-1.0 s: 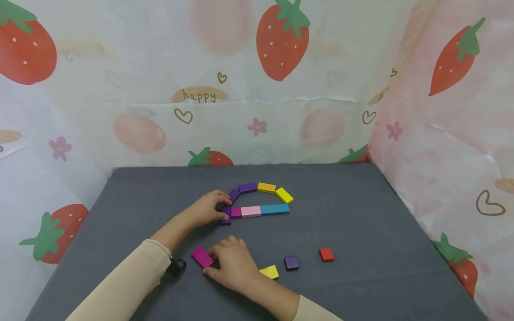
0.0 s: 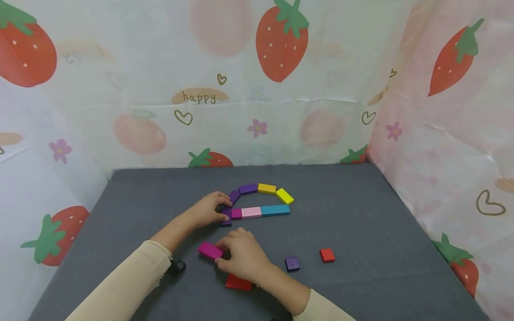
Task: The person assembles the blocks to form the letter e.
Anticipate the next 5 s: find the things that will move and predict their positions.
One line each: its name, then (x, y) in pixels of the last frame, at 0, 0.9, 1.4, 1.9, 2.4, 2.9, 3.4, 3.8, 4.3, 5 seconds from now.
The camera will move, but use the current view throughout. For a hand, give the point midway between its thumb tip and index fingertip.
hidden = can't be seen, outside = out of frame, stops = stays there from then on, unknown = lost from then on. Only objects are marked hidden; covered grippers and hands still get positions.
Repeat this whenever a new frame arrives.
magenta rectangular block: (211, 251) (233, 238) stops
right hand: (215, 248) (235, 236) stops

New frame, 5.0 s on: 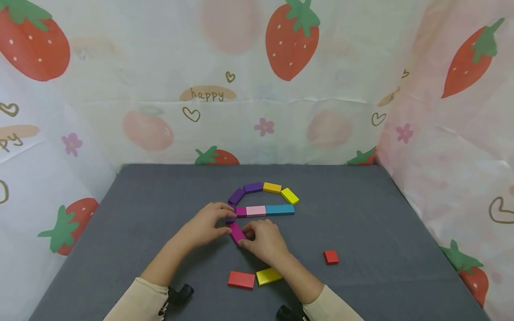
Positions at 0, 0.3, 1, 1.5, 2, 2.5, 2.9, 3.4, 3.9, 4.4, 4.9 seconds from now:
red rectangular block: (242, 280) (242, 280) (242, 280) (242, 280) (241, 279) (241, 279) (243, 273) (249, 256) (255, 247) stops
left hand: (231, 219) (234, 226) stops
right hand: (237, 232) (239, 233) (240, 248) (232, 264) (232, 274) (233, 273) (234, 266) (241, 250) (246, 241) stops

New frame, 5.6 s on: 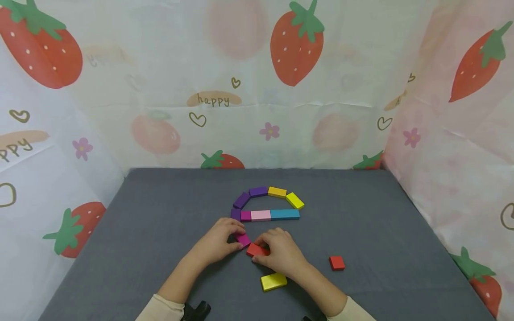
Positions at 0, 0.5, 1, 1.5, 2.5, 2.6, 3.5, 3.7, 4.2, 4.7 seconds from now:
left hand: (241, 234) (241, 234) (242, 236) (247, 240) (252, 246) stops
right hand: (249, 245) (249, 246) (250, 246) (251, 247) (267, 257) (268, 260) (268, 275) (268, 275) (269, 273) (273, 266)

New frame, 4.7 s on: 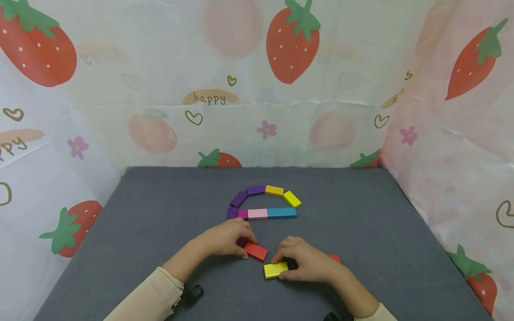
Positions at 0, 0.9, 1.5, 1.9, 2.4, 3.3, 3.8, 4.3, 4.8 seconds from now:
yellow rectangular block: (275, 270) (281, 259) stops
right hand: (269, 264) (274, 253) stops

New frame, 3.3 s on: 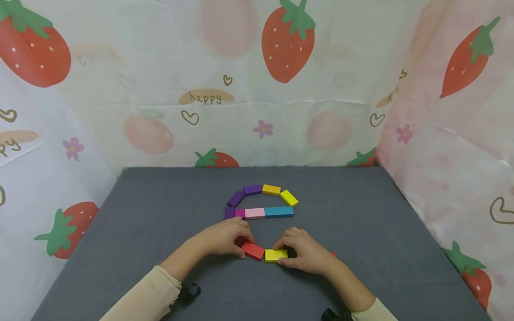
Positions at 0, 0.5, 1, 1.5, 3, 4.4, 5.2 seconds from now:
right hand: (269, 250) (269, 250) (269, 250) (269, 250) (286, 245) (286, 260) (286, 250)

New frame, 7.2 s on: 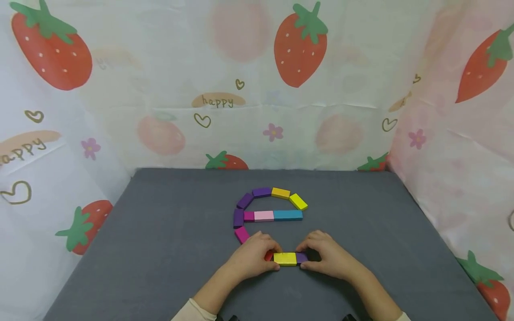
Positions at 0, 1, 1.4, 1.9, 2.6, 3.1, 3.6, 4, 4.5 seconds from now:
small red square block: hidden (339, 263) (339, 263) (339, 263) (339, 264) (332, 256) (319, 252) (317, 252) (314, 255)
right hand: (290, 252) (316, 250) (324, 255) (327, 259) (327, 258) (322, 250) (310, 246) (307, 247) (304, 250)

